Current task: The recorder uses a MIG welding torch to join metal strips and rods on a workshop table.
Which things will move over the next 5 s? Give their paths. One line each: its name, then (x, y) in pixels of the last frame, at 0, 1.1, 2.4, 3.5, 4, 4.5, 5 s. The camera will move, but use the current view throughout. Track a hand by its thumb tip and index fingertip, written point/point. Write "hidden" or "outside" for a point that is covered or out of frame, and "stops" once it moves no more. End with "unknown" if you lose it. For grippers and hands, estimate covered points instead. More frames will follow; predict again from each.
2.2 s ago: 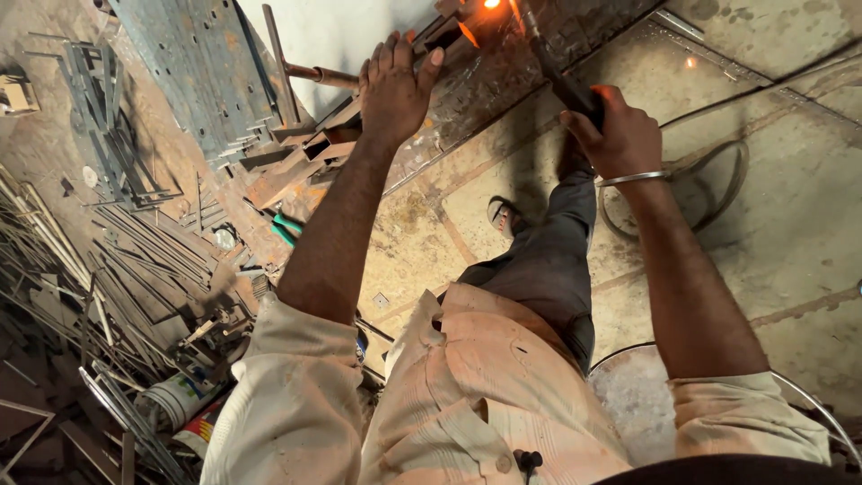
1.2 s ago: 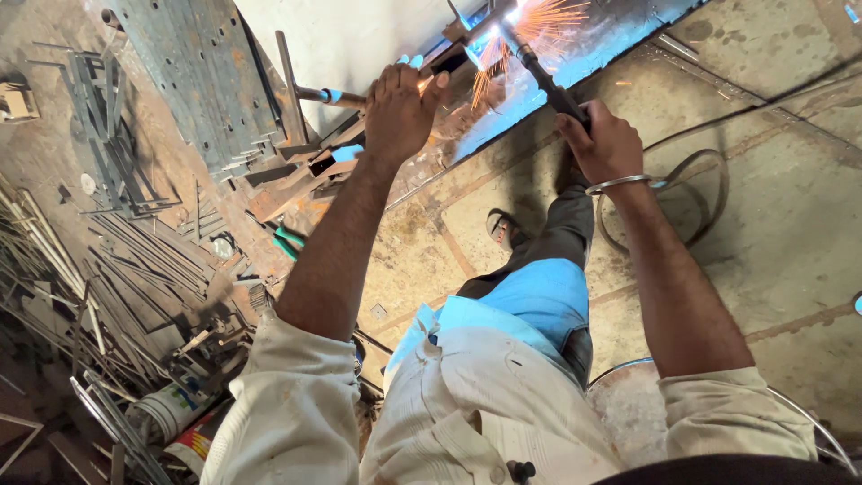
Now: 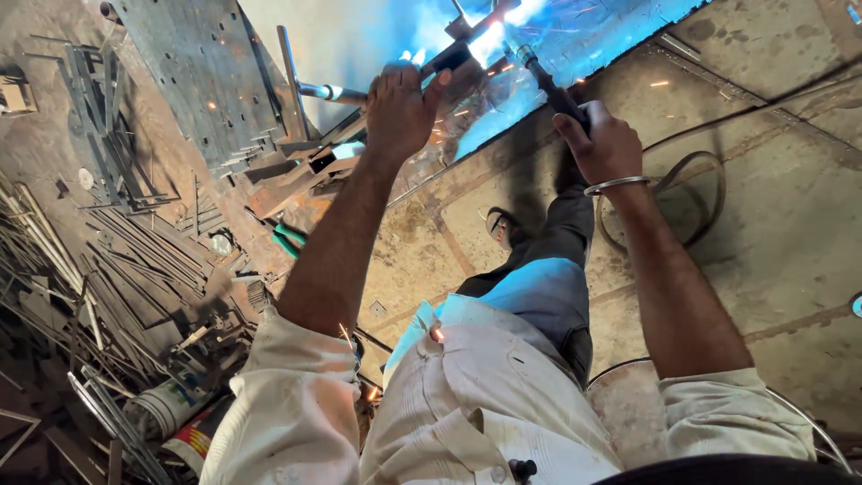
MIG welding torch: (552, 92) (569, 232) (596, 242) outside (339, 240) (120, 162) (210, 81)
short steel rod: hidden hidden hidden outside (9, 86) (159, 221) (195, 174)
left hand: (444, 77)/(417, 79) (455, 104)/(415, 64) (598, 42)/(618, 11) outside outside (151, 220)/(147, 213) (194, 180)/(196, 165)
right hand: (555, 117)/(581, 120) (611, 233)/(627, 217) (614, 266)/(635, 261) (787, 138)/(805, 112) (484, 228)/(483, 194) (230, 120)/(264, 107) (304, 73)/(313, 42)

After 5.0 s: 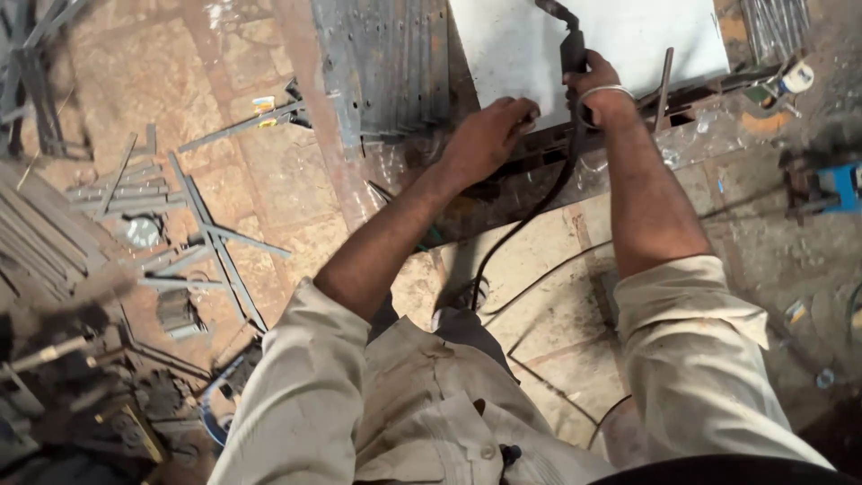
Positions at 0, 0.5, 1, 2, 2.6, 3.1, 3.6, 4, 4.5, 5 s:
MIG welding torch: (572, 47) (581, 48) (585, 71) (585, 71) (585, 71) (606, 48) (611, 22) (635, 198) (464, 239) (465, 205)
short steel rod: (528, 119) (529, 138) (522, 147) (516, 156) (530, 157) (520, 159) (511, 144) (519, 151) (524, 149) (528, 147)
left hand: (529, 124)/(531, 110) (527, 139)/(531, 131) (518, 148)/(503, 150) (512, 164)/(512, 150) (508, 171)/(506, 149) (503, 170)/(504, 153) (500, 160)/(503, 140) (504, 169)/(503, 151) (512, 170)/(525, 144) (514, 165)/(524, 143)
right hand: (562, 77)/(571, 58) (575, 97)/(593, 91) (545, 206)/(554, 205) (522, 189)/(542, 194) (515, 150)/(543, 146) (582, 111)/(615, 91) (593, 87)/(631, 47) (582, 216)/(614, 217) (456, 259)/(446, 257) (468, 222)/(444, 232)

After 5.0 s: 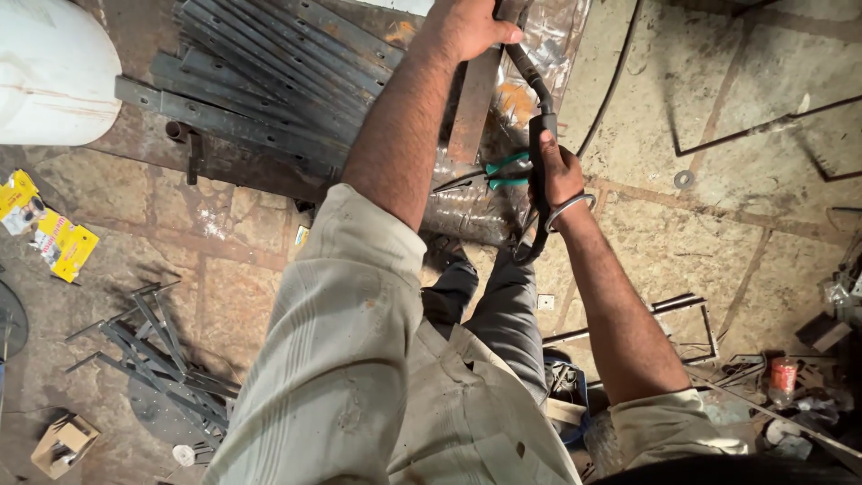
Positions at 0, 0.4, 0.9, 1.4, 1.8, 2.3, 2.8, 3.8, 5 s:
MIG welding torch: (544, 128) (538, 121) (533, 121) (531, 122) (529, 124) (565, 151) (536, 158) (371, 47) (378, 42)
short steel rod: outside outside outside (505, 1) (506, 2) outside (460, 11) outside outside
left hand: (520, 35)/(500, 6) (520, 36)/(494, 11) (521, 40)/(493, 20) (520, 43)/(496, 16) (519, 42)/(498, 11) (516, 41)/(485, 29) (472, 40)/(461, 16) (422, 70)/(459, 91) (424, 59)/(460, 87)
right hand: (549, 132)/(536, 163) (544, 127)/(529, 156) (540, 125)/(526, 157) (540, 126)/(525, 157) (537, 126)/(522, 151) (577, 160)/(546, 170) (569, 188)/(548, 175) (405, 108)/(441, 110) (416, 103)/(447, 112)

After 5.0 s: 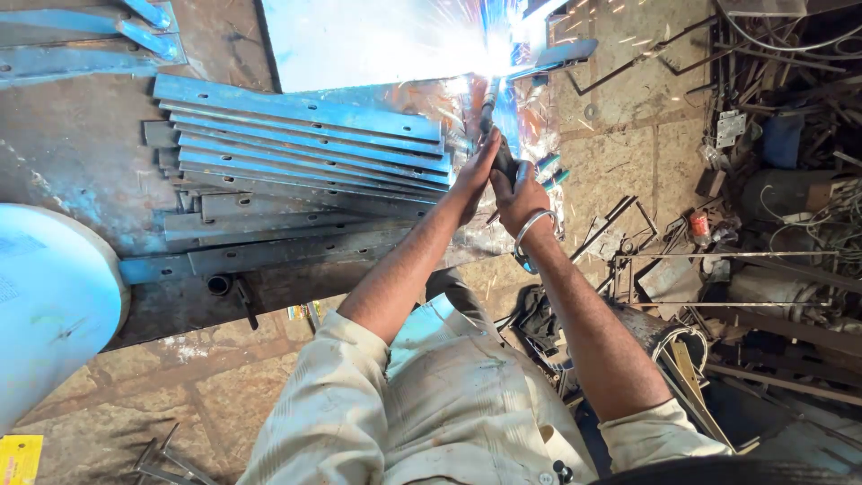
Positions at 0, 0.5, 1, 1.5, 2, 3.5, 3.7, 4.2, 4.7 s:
MIG welding torch: (498, 148) (500, 148) (504, 149) (508, 150) (512, 150) (525, 152) stops
left hand: (494, 134)/(502, 137) (494, 134)/(501, 139) (500, 137)/(505, 137) (506, 140)/(514, 152) (513, 153)/(508, 144) (532, 170)/(527, 143) (530, 171)/(539, 142) (535, 160)/(534, 144) (532, 164)/(536, 139)
right hand: (493, 173)/(515, 169) (494, 172)/(514, 168) (498, 174)/(515, 171) (507, 174)/(520, 169) (518, 176)/(529, 172) (551, 180)/(554, 174) (555, 181)/(556, 176) stops

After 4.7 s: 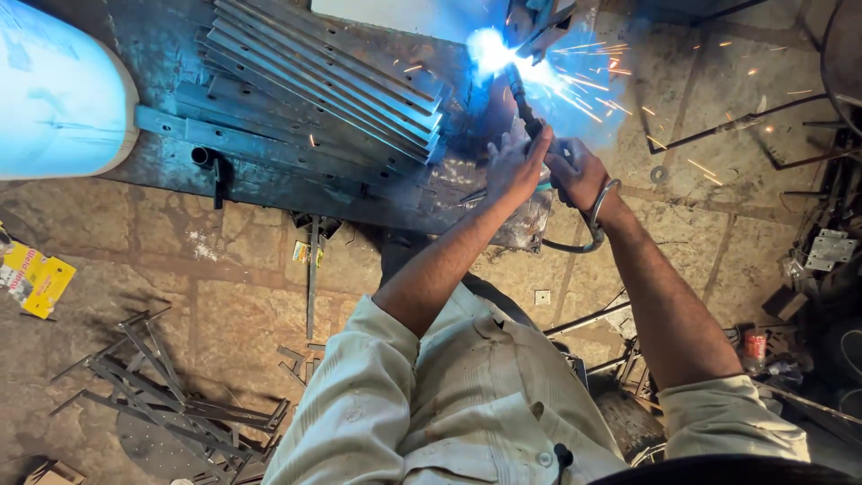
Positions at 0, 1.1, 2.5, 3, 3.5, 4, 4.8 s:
MIG welding torch: (535, 129) (536, 132) (611, 134) (609, 121) (607, 119) (597, 115) (600, 114)
left hand: (545, 151)/(554, 124) (536, 161)/(552, 126) (587, 135)/(538, 130) (613, 126)/(536, 123) (614, 121)/(546, 143) (608, 117)/(539, 147) (608, 121)/(545, 137)
right hand: (549, 156)/(552, 153) (550, 157)/(554, 154) (616, 147)/(609, 157) (617, 129)/(609, 147) (617, 123)/(611, 145) stops

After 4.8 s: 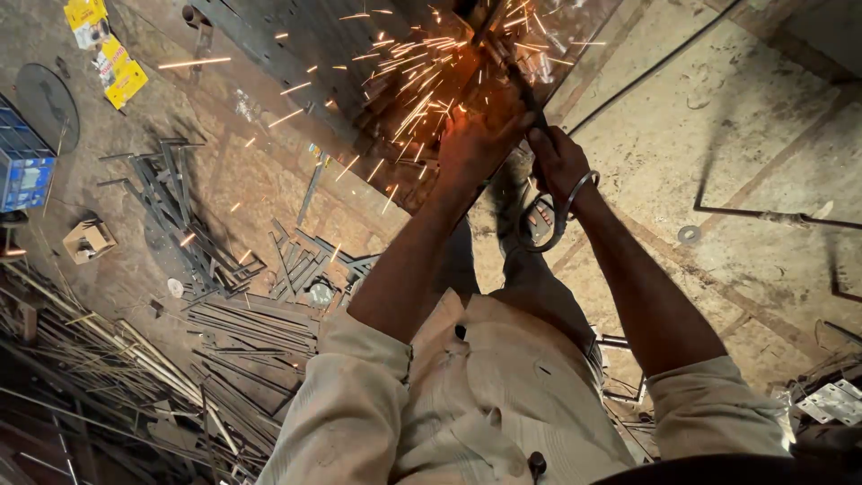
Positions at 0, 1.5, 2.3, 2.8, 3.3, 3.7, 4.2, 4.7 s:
MIG welding torch: (535, 116) (538, 112) (585, 102) (554, 47) (549, 39) (566, 20) outside outside
left hand: (529, 126)/(486, 118) (534, 120)/(486, 127) (532, 119)/(516, 141) (504, 115)/(485, 119) (489, 113)/(482, 109) (526, 60)/(503, 72) (570, 4)/(521, 44) outside/(527, 36)
right hand: (534, 130)/(533, 149) (541, 127)/(541, 145) (588, 111)/(603, 139) (605, 45)/(606, 58) (595, 42)/(579, 43) (589, 28)/(584, 57) outside/(612, 16) outside/(596, 1)

